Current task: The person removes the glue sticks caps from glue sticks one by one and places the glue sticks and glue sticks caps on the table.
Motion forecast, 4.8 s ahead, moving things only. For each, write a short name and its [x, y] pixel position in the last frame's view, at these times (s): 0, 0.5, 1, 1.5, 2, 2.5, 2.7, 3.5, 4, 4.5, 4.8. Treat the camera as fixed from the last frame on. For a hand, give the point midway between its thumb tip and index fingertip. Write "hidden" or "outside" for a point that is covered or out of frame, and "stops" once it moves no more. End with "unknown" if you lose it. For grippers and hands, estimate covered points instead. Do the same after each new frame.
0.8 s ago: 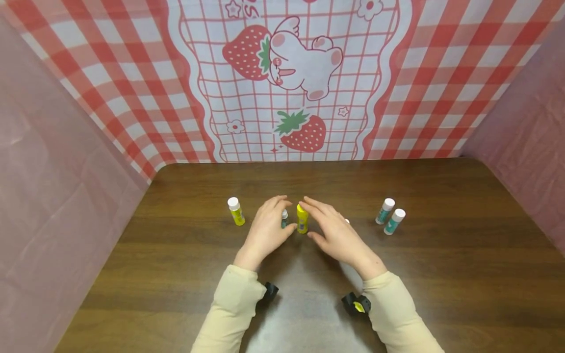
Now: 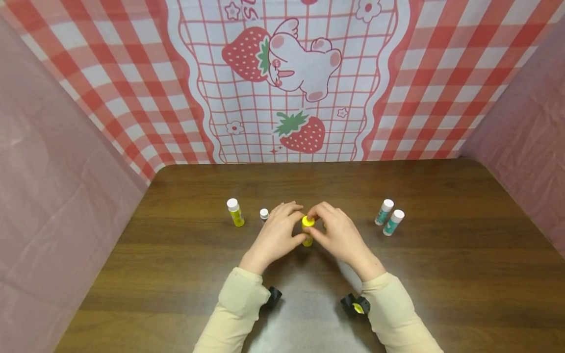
yellow glue stick: [307, 238] [304, 226] [300, 222] [301, 222] [301, 222] [301, 222] [300, 221] [300, 220] stops
yellow glue stick cap: [308, 223] [311, 218] [313, 217] [316, 215] [317, 215] stops
right hand: [312, 224] [315, 218] [316, 217] [315, 216] [317, 214] [317, 215] [316, 216] [319, 216] stops

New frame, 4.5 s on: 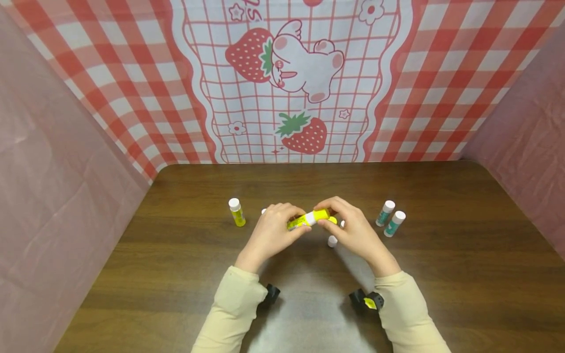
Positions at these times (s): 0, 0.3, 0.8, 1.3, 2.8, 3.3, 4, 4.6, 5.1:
yellow glue stick: [300, 222] [298, 219] [290, 216] [285, 217] [275, 231] stops
yellow glue stick cap: [321, 215] [322, 214] [329, 211] [337, 213] [349, 237] [347, 239] stops
left hand: [313, 222] [309, 220] [300, 216] [293, 216] [280, 227] [281, 227] [285, 228] [289, 218] [308, 215]
right hand: [322, 217] [323, 216] [329, 210] [337, 212] [351, 239] [349, 241] [349, 240] [366, 215] [393, 203]

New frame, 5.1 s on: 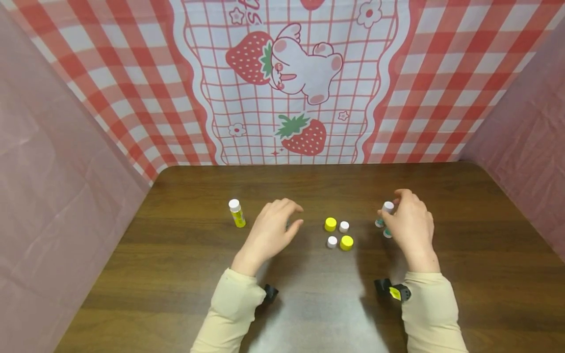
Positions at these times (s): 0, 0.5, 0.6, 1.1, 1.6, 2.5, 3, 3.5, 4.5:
green glue stick: [388, 233] [388, 232] [388, 232] [384, 226] [372, 223] [336, 225] [328, 228] [329, 226] [322, 227]
white glue stick cap: [397, 216] [397, 216] [397, 216] [397, 214] [390, 211] [354, 214] [345, 216] [346, 215] [360, 210]
left hand: [307, 216] [312, 218] [312, 218] [313, 219] [320, 223] [332, 229] [334, 229] [332, 229] [325, 230]
right hand: [392, 203] [394, 217] [394, 218] [396, 213] [389, 208] [353, 213] [345, 216] [347, 214] [358, 209]

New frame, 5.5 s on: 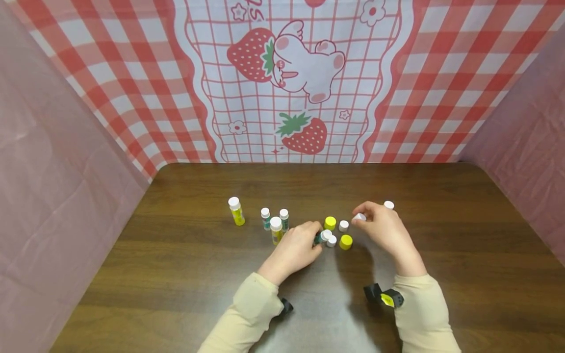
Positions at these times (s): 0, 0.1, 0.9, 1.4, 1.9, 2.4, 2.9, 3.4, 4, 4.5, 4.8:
white glue stick cap: [359, 218] [359, 219] [358, 228] [359, 228] [359, 233] stops
green glue stick: hidden hidden [385, 214] [385, 214] [385, 214] [385, 214] [385, 214] [384, 214] [383, 213] [375, 218] [366, 210]
white glue stick cap: [388, 205] [388, 205] [388, 205] [388, 205] [388, 205] [388, 205] [388, 205] hidden hidden [383, 207] [376, 202]
left hand: [323, 239] [322, 240] [321, 239] [320, 239] [319, 238] [319, 237] [319, 236] [323, 224] [326, 222] unknown
right hand: [358, 217] [359, 218] [359, 229] [361, 228] [360, 234] [360, 236] [362, 233] [374, 205] [384, 207] [385, 204] [376, 200]

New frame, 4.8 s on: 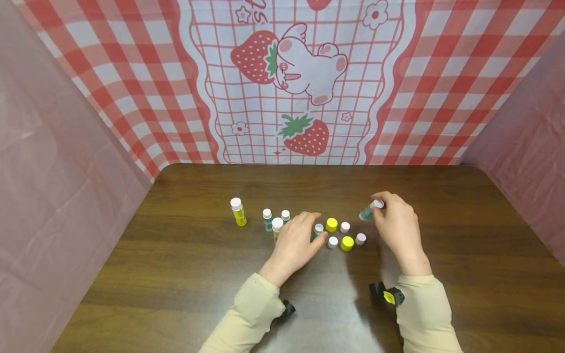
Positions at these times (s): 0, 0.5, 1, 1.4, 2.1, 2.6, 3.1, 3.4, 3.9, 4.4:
green glue stick: [367, 212] [342, 208] [328, 211] [322, 217] [323, 217] [321, 216] [312, 212] [313, 215] [311, 218] hidden
white glue stick cap: [378, 204] [356, 206] [342, 209] [337, 211] [340, 208] [353, 203] [353, 205] [353, 204] [352, 212] hidden
left hand: [328, 223] [326, 219] [327, 216] [328, 217] [331, 218] [327, 214] [319, 207] [320, 210] [319, 213] unknown
right hand: [377, 202] [356, 204] [343, 209] [338, 210] [345, 203] [354, 201] [354, 201] [355, 201] [354, 210] unknown

